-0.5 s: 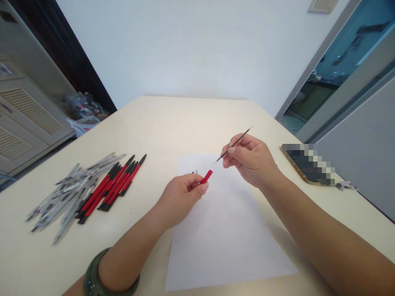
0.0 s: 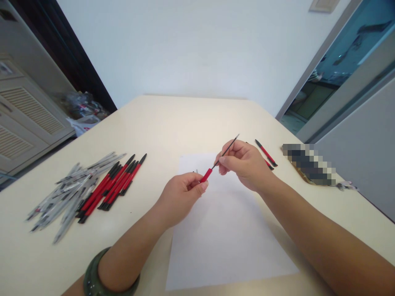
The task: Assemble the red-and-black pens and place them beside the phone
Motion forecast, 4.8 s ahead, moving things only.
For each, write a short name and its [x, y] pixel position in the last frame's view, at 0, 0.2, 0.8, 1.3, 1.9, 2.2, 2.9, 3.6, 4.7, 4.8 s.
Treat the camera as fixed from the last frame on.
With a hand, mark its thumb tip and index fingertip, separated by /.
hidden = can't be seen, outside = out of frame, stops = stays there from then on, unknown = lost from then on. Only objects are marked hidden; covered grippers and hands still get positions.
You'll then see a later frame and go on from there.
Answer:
red pen with black clicker: [206, 177] [203, 174] [184, 163] [190, 166] [201, 174] [201, 173] [201, 176] [179, 157] [194, 180] [194, 180]
thin ink refill: [226, 151] [214, 158] [186, 143] [194, 147] [210, 157] [210, 156] [209, 156] [184, 143] [211, 173] [211, 173]
small metal spring: [196, 171] [197, 171] [199, 171] [200, 171] [218, 134] [216, 137] [213, 143] [187, 135] [217, 170] [216, 170]
black pen tip section: hidden hidden [189, 179] [189, 179] [189, 179] [189, 179] [189, 179] [189, 179] [231, 165] [231, 165]
left hand: [207, 184]/[208, 188] [206, 181]/[208, 183] [190, 166]/[192, 168] [195, 171]/[197, 173] [205, 180]/[206, 182] [204, 179]/[206, 180] [204, 179]/[208, 174] [178, 159]/[186, 159] [201, 181]/[203, 185] [201, 182]/[203, 186]
right hand: [221, 160]/[221, 157] [216, 169]/[210, 165] [200, 173]/[203, 175] [205, 171]/[207, 173] [220, 138]/[224, 143] [218, 140]/[222, 146] [216, 146]/[218, 149] [199, 172]/[194, 172] [234, 168]/[230, 165] [234, 169]/[230, 166]

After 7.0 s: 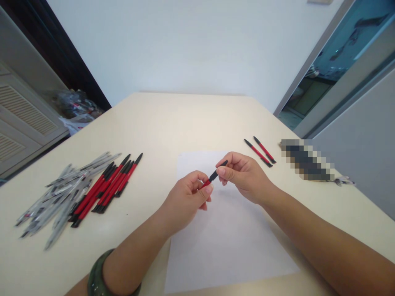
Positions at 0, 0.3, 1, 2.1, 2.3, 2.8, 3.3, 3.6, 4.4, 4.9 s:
red pen with black clicker: [206, 183] [207, 186] [206, 183] [209, 182] [208, 181] [209, 181] [209, 180] [208, 180] [245, 160] [260, 162]
black pen tip section: [218, 171] [220, 169] [219, 170] [219, 170] [218, 170] [219, 168] [220, 166] [219, 168] [227, 157] [244, 181]
left hand: [213, 185]/[212, 187] [205, 177]/[211, 191] [212, 184]/[208, 189] [210, 183]/[209, 192] [209, 182]/[209, 188] [208, 181]/[212, 196] [207, 181]/[212, 197] [208, 186]/[210, 197] [199, 172]/[207, 179] [208, 182]/[210, 188]
right hand: [220, 170]/[220, 169] [221, 168]/[222, 168] [219, 169]/[225, 172] [218, 168]/[226, 172] [218, 168]/[225, 172] [220, 165]/[228, 171] [222, 162]/[227, 171] [219, 163]/[227, 172] [241, 161]/[233, 163] [277, 128]/[262, 132]

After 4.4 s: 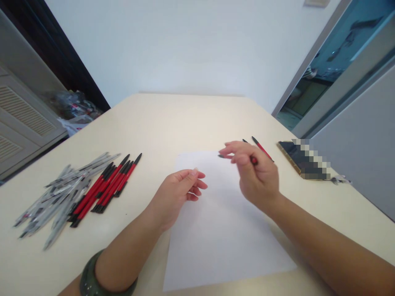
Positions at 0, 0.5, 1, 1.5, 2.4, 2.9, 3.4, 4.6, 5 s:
red pen with black clicker: [242, 159] [258, 161] [234, 172] [216, 140] [208, 144] [212, 143] [225, 147] [253, 156] [238, 162]
black pen tip section: [225, 156] [242, 180] [217, 189] [201, 148] [196, 151] [198, 150] [207, 150] [238, 176] [226, 181]
left hand: [198, 171]/[206, 178] [207, 181]/[209, 188] [217, 195]/[216, 196] [207, 203]/[202, 183] [208, 205]/[202, 182] stops
right hand: [239, 160]/[231, 162] [273, 128]/[259, 132] [225, 157]/[220, 172] [204, 145]/[204, 146] [201, 150]/[200, 151] [203, 148]/[202, 150] [214, 147]/[210, 149] [277, 138]/[259, 154] [242, 152]/[233, 158]

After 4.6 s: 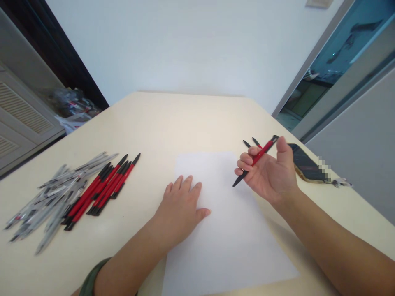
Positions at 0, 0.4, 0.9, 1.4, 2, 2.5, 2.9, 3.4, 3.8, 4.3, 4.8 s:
red pen with black clicker: [256, 160] [241, 165] [266, 144] [250, 150] [258, 147] [256, 144] [259, 148] stops
black pen tip section: [239, 179] [227, 184] [264, 134] [241, 143] [250, 140] stops
red pen with black clicker: [126, 175] [126, 175] [126, 175] [126, 175] [126, 175] [126, 175] [128, 172] [131, 169] [199, 183] [212, 190] [216, 190]
black pen tip section: [136, 159] [136, 159] [136, 159] [136, 159] [136, 159] [136, 159] [136, 159] [135, 160] [209, 167] [229, 175] [230, 176]
red-and-black pen: [248, 145] [248, 145] [248, 145] [253, 149] [261, 146] [258, 144] [267, 151] stops
red-and-black pen: [256, 142] [256, 142] [256, 142] [256, 142] [259, 142] [261, 142] [272, 150] stops
right hand: [280, 140]/[261, 156] [243, 153]/[234, 160] [265, 149]/[258, 142] [254, 156]/[256, 157] [260, 153]/[267, 156] [257, 149]/[268, 151] [248, 155]/[253, 157] [254, 157]/[257, 160] [236, 168]/[234, 173] [231, 172]/[225, 176] [236, 170]/[226, 175]

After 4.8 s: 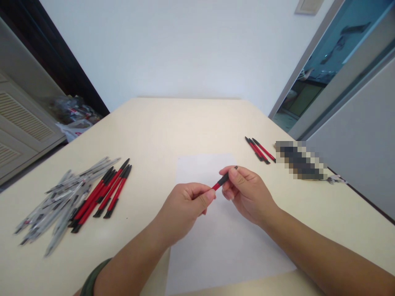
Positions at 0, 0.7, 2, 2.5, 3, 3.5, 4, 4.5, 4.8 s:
red pen with black clicker: [214, 189] [215, 197] [217, 197] [224, 205] [217, 202] [211, 195] stops
black pen tip section: [226, 176] [229, 182] [211, 169] [202, 182] [198, 182] [195, 178] stops
left hand: [216, 192]/[215, 205] [217, 193]/[219, 212] [217, 193]/[220, 203] [199, 180]/[210, 171] [197, 177]/[206, 182] [193, 172]/[200, 177] [192, 171]/[198, 174] stops
right hand: [232, 170]/[222, 175] [235, 169]/[226, 178] [219, 181]/[214, 189] [218, 188]/[212, 207] [214, 193]/[212, 210] [211, 185]/[208, 204] [208, 194]/[212, 204] [211, 188]/[207, 202] [211, 189]/[209, 201]

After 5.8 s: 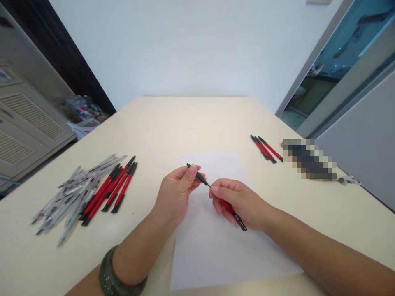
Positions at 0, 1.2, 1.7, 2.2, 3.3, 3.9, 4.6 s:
red pen with black clicker: [228, 207] [232, 205] [231, 204] [226, 210] [238, 198] [238, 197] [227, 205]
black pen tip section: [197, 174] [190, 174] [191, 180] hidden hidden hidden [192, 179]
left hand: [196, 167]/[201, 170] [194, 177]/[191, 174] [192, 175]/[190, 172] [207, 178]/[208, 178] [198, 177]/[197, 183] [201, 176]/[197, 181] [232, 198]/[231, 197]
right hand: [213, 189]/[212, 198] [217, 187]/[214, 194] [218, 185]/[216, 192] [216, 184]/[214, 196] [226, 173]/[222, 181] [227, 173]/[222, 181] [223, 178]/[217, 186]

